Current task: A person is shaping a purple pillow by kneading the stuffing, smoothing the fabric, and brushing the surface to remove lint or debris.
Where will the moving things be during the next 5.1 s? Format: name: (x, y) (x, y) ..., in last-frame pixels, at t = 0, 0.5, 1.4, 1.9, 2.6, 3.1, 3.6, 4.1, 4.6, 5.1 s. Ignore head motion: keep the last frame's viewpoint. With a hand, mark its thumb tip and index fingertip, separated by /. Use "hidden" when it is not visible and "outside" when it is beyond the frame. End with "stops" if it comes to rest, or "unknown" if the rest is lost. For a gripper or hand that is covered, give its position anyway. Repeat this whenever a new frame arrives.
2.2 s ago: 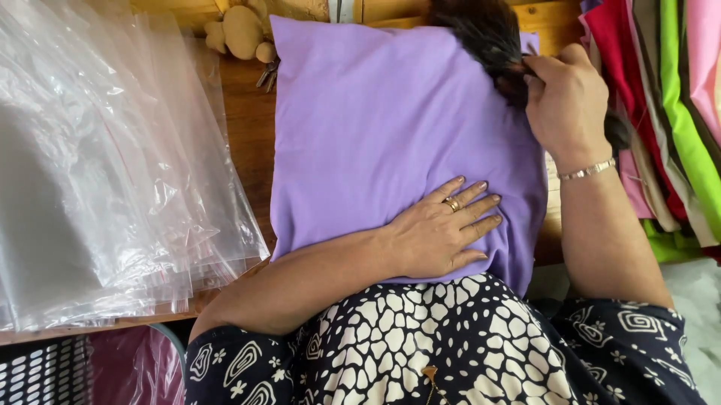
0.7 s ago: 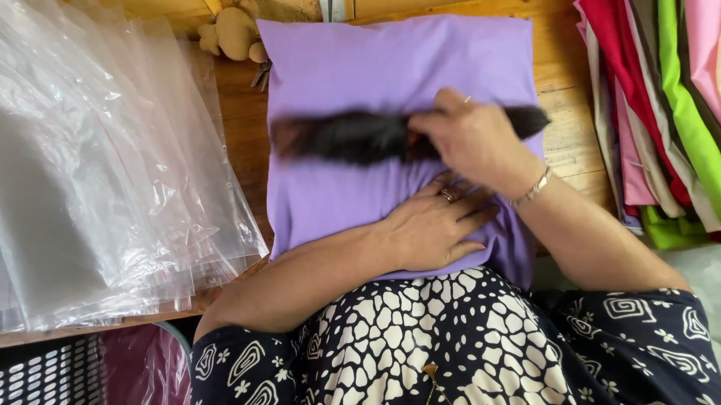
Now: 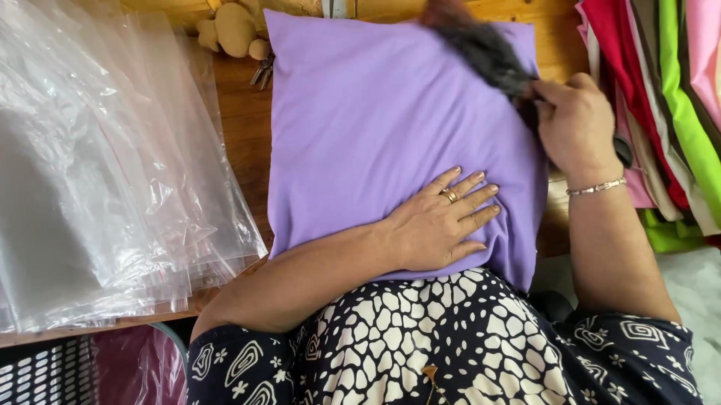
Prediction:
black feather duster: (518, 83) (495, 117) (518, 145) (533, 94) (439, 128) (485, 101) (543, 106) (574, 97) (585, 112) (585, 112)
left hand: (486, 247)/(501, 207) (487, 248)/(498, 208) (439, 244)/(453, 144) (427, 188)/(433, 191) (416, 156)/(388, 104) (418, 165)/(389, 119) (417, 169)/(390, 127) (394, 162)/(381, 175) (402, 178)/(390, 186) (411, 176)/(401, 177)
right hand: (544, 105)/(534, 85) (529, 136)/(514, 117) (501, 183)/(534, 130) (550, 126)/(561, 118) (477, 137)/(449, 111) (515, 138)/(496, 108) (560, 120)/(558, 94) (575, 132)/(587, 100) (470, 132)/(476, 91) (468, 132)/(479, 77)

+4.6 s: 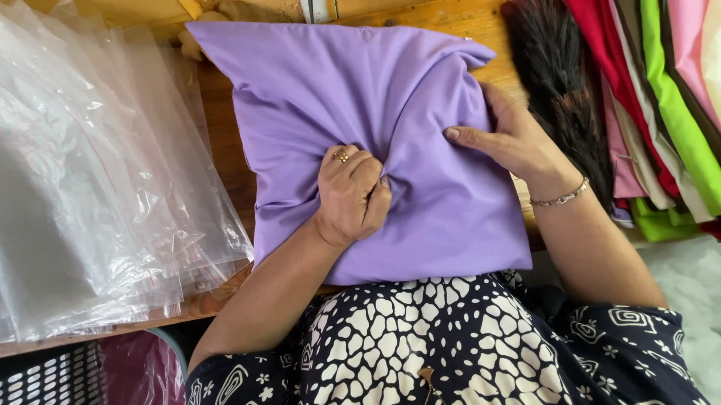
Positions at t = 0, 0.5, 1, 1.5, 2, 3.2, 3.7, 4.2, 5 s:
purple pillow: (385, 153) (381, 149) (378, 146) (367, 150) (378, 156) (377, 159) (375, 151) (375, 155) (371, 151)
left hand: (382, 178)/(371, 186) (393, 175)/(383, 176) (392, 175)/(378, 174) (436, 168)/(417, 119) (397, 109)/(391, 103) (408, 138)/(393, 113) (439, 112)/(396, 78) (408, 143)/(409, 108) (443, 158)/(413, 73)
right hand: (449, 128)/(456, 87) (447, 129)/(456, 72) (435, 121)/(441, 58) (427, 123)/(446, 59) (479, 89)/(452, 72) (449, 118)/(444, 87) (423, 131)/(441, 99) (427, 139)/(437, 82) (431, 124)/(443, 110)

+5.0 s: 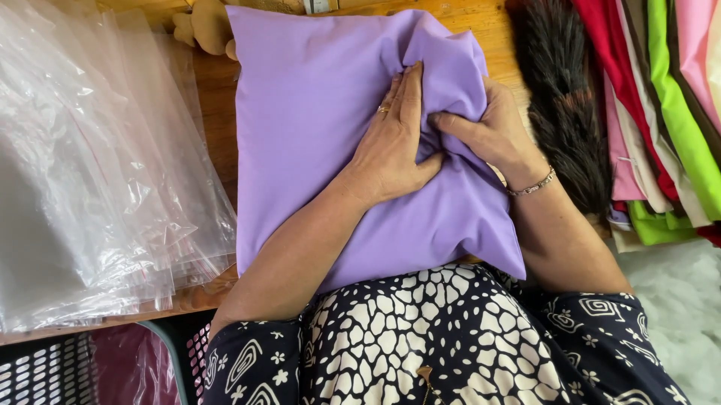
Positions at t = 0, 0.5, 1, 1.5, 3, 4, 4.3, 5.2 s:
left hand: (443, 155)/(415, 67) (429, 125)/(424, 68) (414, 118)/(413, 114) (401, 117)/(407, 101) (406, 126)/(406, 113) (407, 124)/(404, 121) (418, 123)/(430, 104) (411, 128)/(413, 107)
right hand: (432, 121)/(444, 106) (437, 109)/(449, 106) (437, 114)/(467, 114) (430, 121)/(440, 117) (444, 130)/(450, 106) (447, 127)/(451, 106) (449, 124)/(452, 108) (437, 129)/(438, 116)

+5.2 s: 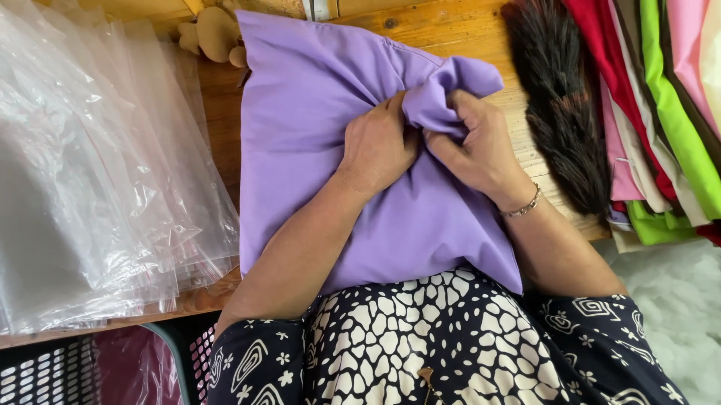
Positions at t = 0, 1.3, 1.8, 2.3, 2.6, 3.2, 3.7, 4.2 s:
left hand: (410, 131)/(412, 111) (424, 132)/(436, 88) (406, 112)/(405, 78) (417, 117)/(414, 91) (405, 116)/(406, 107) (409, 114)/(401, 111) (415, 115)/(402, 121) (417, 116)/(414, 120)
right hand: (436, 132)/(436, 120) (439, 130)/(457, 124) (441, 134)/(459, 118) (450, 134)/(464, 112) (449, 126)/(463, 105) (445, 121)/(461, 100) (443, 111)/(452, 87) (441, 115)/(450, 126)

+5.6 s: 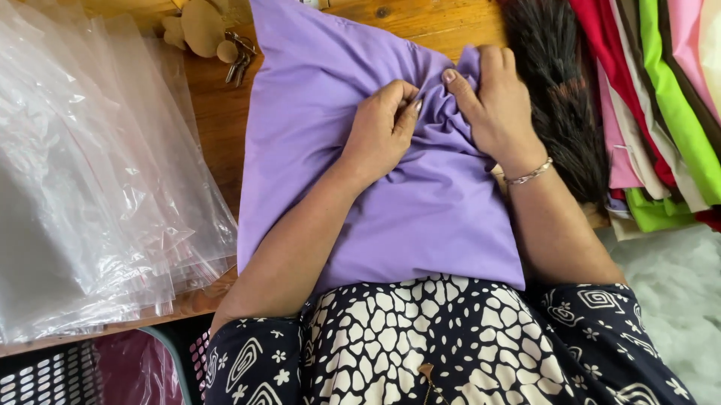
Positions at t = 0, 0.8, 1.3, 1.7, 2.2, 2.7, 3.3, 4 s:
purple pillow: (376, 155) (375, 142) (374, 153) (376, 146) (373, 148) (370, 145) (372, 143) (425, 144)
black feather duster: (559, 92) (553, 89) (471, 117) (516, 102) (435, 114) (435, 141) (480, 190) hidden
left hand: (414, 105)/(415, 106) (445, 145)/(406, 73) (283, 49)/(211, 6) (365, 80)/(361, 56) (361, 98)/(336, 42) (361, 73)/(342, 38) (363, 69)/(335, 65) (325, 136)/(312, 150)
right hand: (446, 79)/(464, 73) (550, 100)/(588, 85) (495, 150)/(489, 105) (539, 124)/(524, 90) (461, 126)/(440, 97) (459, 149)/(440, 119) (475, 218)/(492, 176) unknown

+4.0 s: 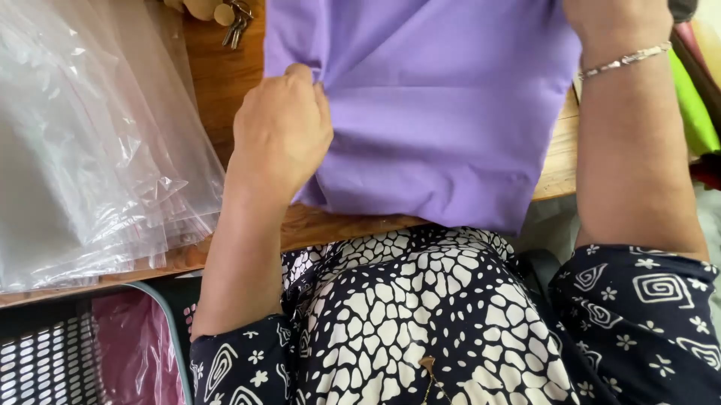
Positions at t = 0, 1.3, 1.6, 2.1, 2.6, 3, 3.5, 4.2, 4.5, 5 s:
purple pillow: (415, 96) (384, 106) (380, 100) (380, 100) (378, 103) (374, 97) (377, 101) stops
black feather duster: hidden (508, 60) (508, 57) (522, 81) (428, 110) (486, 77) (486, 71) (488, 73) (402, 110) (496, 74)
left hand: (315, 85)/(303, 102) (406, 133)/(380, 85) (397, 121)/(350, 62) (386, 129)/(354, 70) (378, 128)/(342, 70) (381, 130)/(344, 70) (379, 131)/(343, 71) (381, 127)/(352, 74) (384, 127)/(346, 69) (393, 121)/(361, 76)

